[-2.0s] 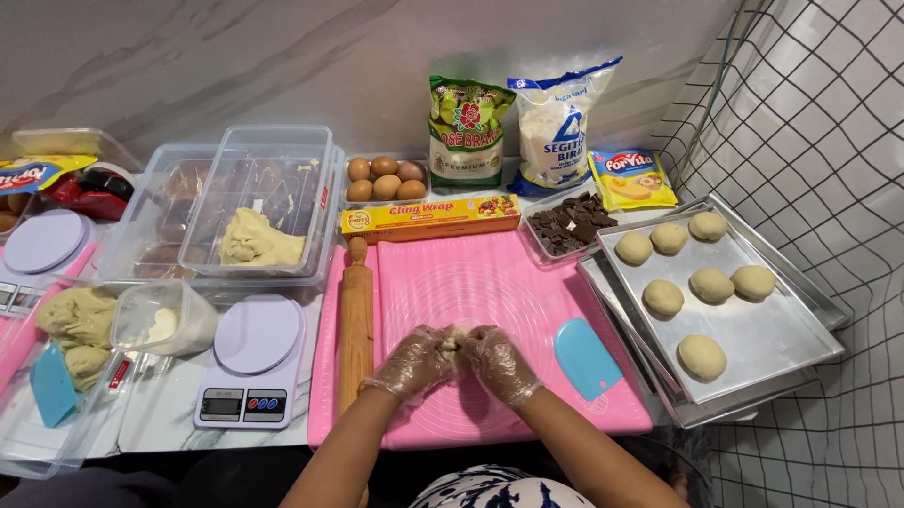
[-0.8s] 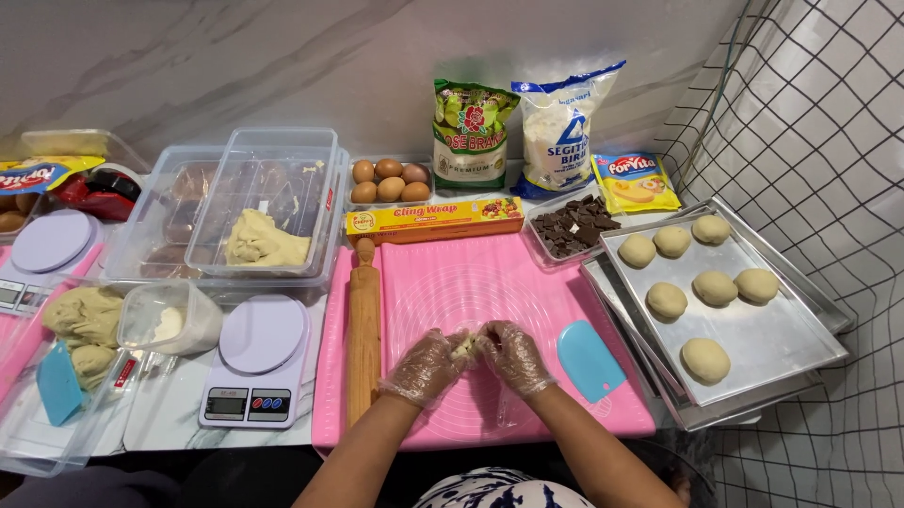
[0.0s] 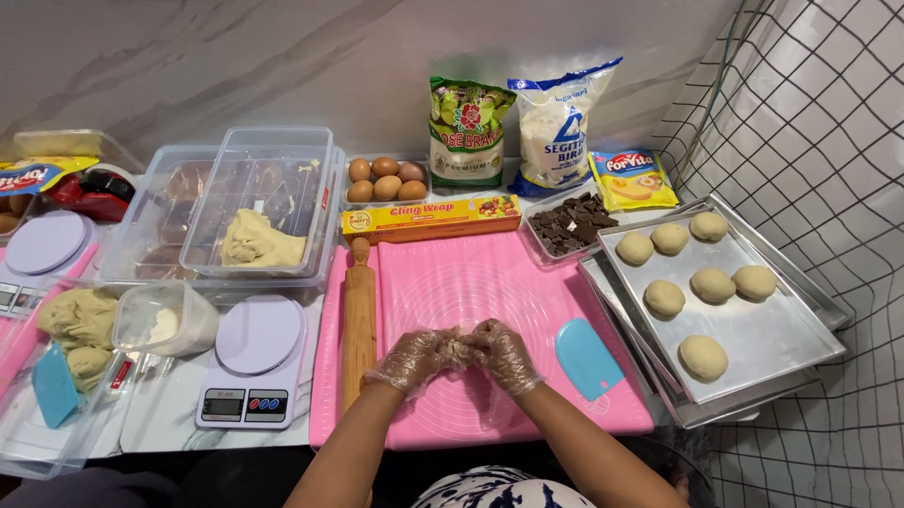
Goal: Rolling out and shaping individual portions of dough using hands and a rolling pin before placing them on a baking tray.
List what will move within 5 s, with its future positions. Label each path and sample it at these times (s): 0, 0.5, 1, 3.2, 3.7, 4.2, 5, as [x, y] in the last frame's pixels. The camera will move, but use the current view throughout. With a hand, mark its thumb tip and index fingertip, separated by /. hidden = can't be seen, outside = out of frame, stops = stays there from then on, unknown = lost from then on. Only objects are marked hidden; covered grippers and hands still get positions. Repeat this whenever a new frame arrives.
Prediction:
small dough ball: [456, 350] [459, 345] [461, 353] [458, 380] [441, 370] [461, 389] [456, 390]
left hand: [458, 367]/[459, 343] [457, 354]/[461, 334] [460, 372]/[463, 332] [435, 350]/[460, 343] [424, 339]/[459, 339] [420, 338]/[482, 330] [440, 361]/[435, 361]
right hand: [466, 349]/[464, 338] [463, 346]/[463, 333] [448, 373]/[452, 337] [453, 387]/[454, 361] [455, 375]/[443, 334] [459, 353]/[454, 330] [496, 386]/[484, 357]

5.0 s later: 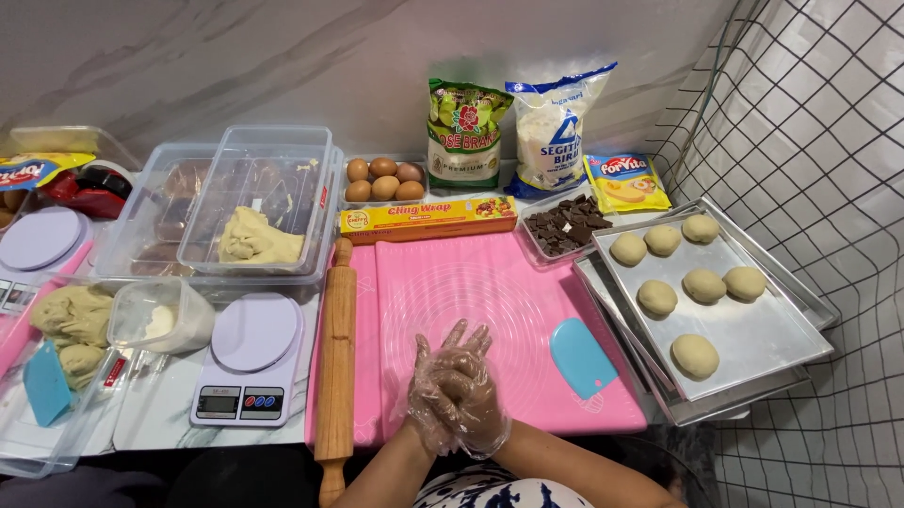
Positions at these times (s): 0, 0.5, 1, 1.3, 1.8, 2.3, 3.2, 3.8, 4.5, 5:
left hand: [435, 360]/[430, 360] [421, 367]/[442, 347] [408, 342]/[452, 319] [416, 336]/[458, 329] [417, 343]/[452, 330] [443, 372]/[452, 342] [425, 379]/[433, 344] [410, 354]/[425, 328] [409, 375]/[423, 334] [391, 367]/[390, 321]
right hand: [491, 384]/[478, 355] [450, 385]/[447, 367] [459, 380]/[447, 359] [473, 374]/[449, 353] [485, 357]/[461, 348] [478, 363]/[471, 313] [497, 353]/[481, 316] [500, 354]/[493, 314] [501, 354]/[453, 336] [458, 386]/[437, 370]

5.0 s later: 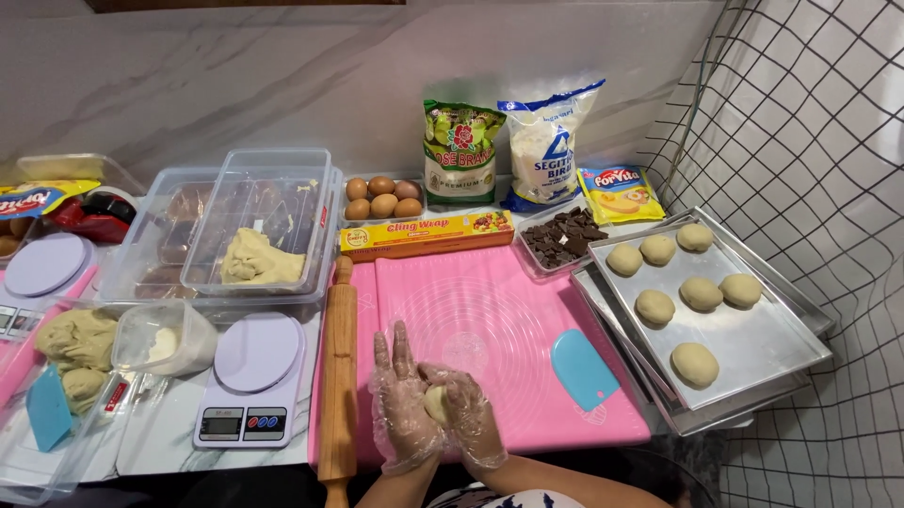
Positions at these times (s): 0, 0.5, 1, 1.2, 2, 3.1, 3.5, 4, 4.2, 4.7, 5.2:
small dough ball: [439, 405] [433, 391] [451, 404] [447, 411] [446, 392] [447, 406] [438, 386] [444, 412] [451, 398] [443, 396] [466, 388]
left hand: [386, 376]/[386, 331] [406, 364]/[430, 349] [419, 368]/[448, 350] [407, 366]/[426, 370] [423, 361]/[442, 341] [438, 364]/[420, 323] [413, 354]/[424, 328] [410, 365]/[406, 327] [390, 363]/[407, 327] [407, 356]/[427, 328] [315, 359]/[302, 318]
right hand: [454, 394]/[433, 379] [476, 371]/[453, 339] [475, 388]/[447, 343] [500, 428]/[489, 395] [447, 374]/[429, 368] [426, 396]/[425, 380] [468, 377]/[433, 338] [425, 397]/[419, 374] [447, 383]/[438, 372] [452, 361]/[463, 327] [447, 393]/[459, 368]

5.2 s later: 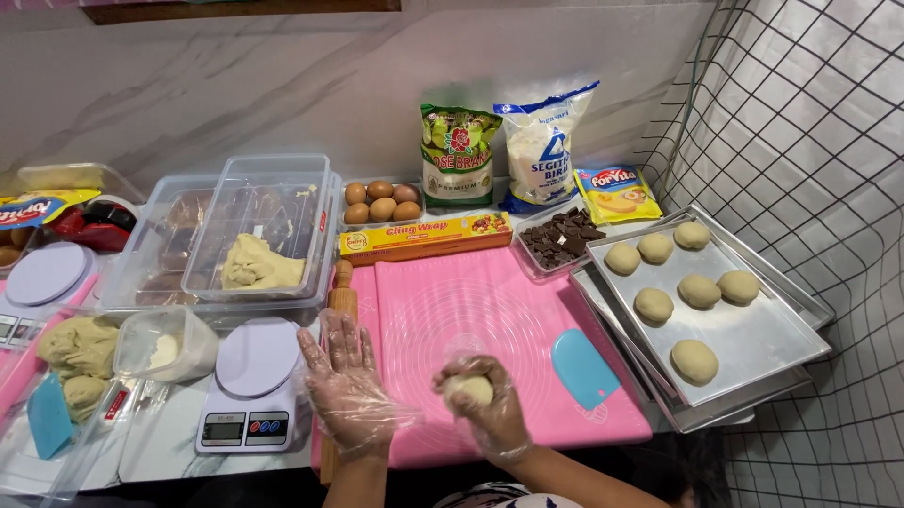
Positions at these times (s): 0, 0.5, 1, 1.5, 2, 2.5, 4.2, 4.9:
small dough ball: [469, 394] [428, 386] [449, 420] [439, 389] [449, 389] [441, 399] [452, 402] [452, 399]
left hand: [318, 368]/[304, 326] [388, 358]/[402, 328] [378, 384]/[395, 329] [409, 369]/[416, 329] [373, 362]/[409, 319] [403, 364]/[440, 337] [412, 355]/[478, 341] [418, 348]/[467, 337]
right hand: [451, 399]/[462, 374] [492, 365]/[442, 322] [493, 382]/[459, 388] [508, 380]/[471, 357] [466, 374]/[444, 362] [443, 374]/[429, 342] [431, 402]/[437, 374] [485, 376]/[469, 341]

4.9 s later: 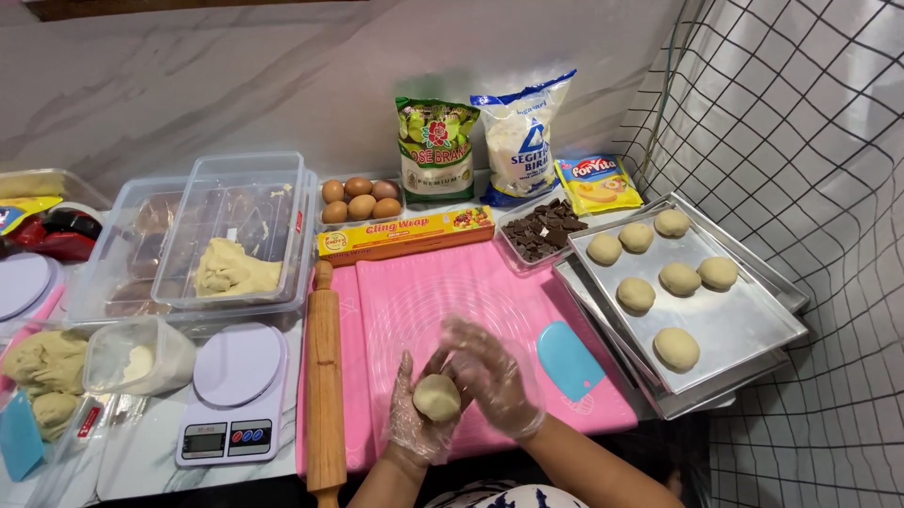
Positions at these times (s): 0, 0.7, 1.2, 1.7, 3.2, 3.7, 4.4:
small dough ball: [436, 398] [468, 390] [705, 308] [719, 322] hidden [713, 324] [713, 324]
left hand: [402, 348]/[451, 334] [438, 398]/[419, 372] [378, 386]/[393, 334] [377, 382]/[397, 332] [320, 365]/[329, 328] [317, 360]/[324, 322] [307, 359]/[315, 325]
right hand: [469, 374]/[452, 339] [481, 365]/[454, 361] [674, 310]/[704, 286] [695, 329]/[724, 297] [699, 285]/[731, 261] [811, 282]/[778, 273] [733, 281]/[757, 256]

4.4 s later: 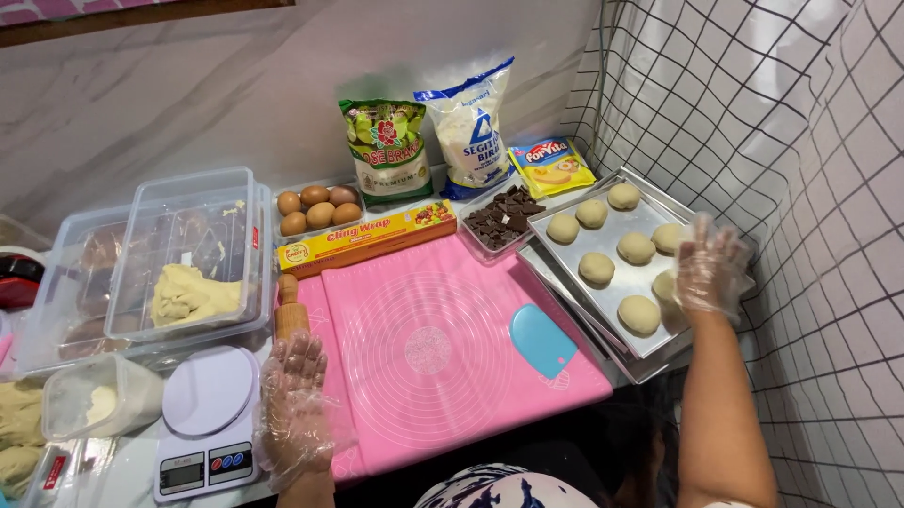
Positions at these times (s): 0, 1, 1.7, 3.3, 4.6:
clear plastic container with dough: [185, 255] [185, 255] [182, 257] [181, 250] [412, 348]
left hand: [277, 375]/[282, 340] [250, 407]/[235, 393] [191, 285]/[135, 274] [164, 260]/[154, 289] [406, 364]/[394, 362]
right hand: [685, 245]/[704, 218] [454, 352]/[447, 346] [455, 345]/[450, 342] [461, 347]/[456, 345] [514, 366]/[519, 317]

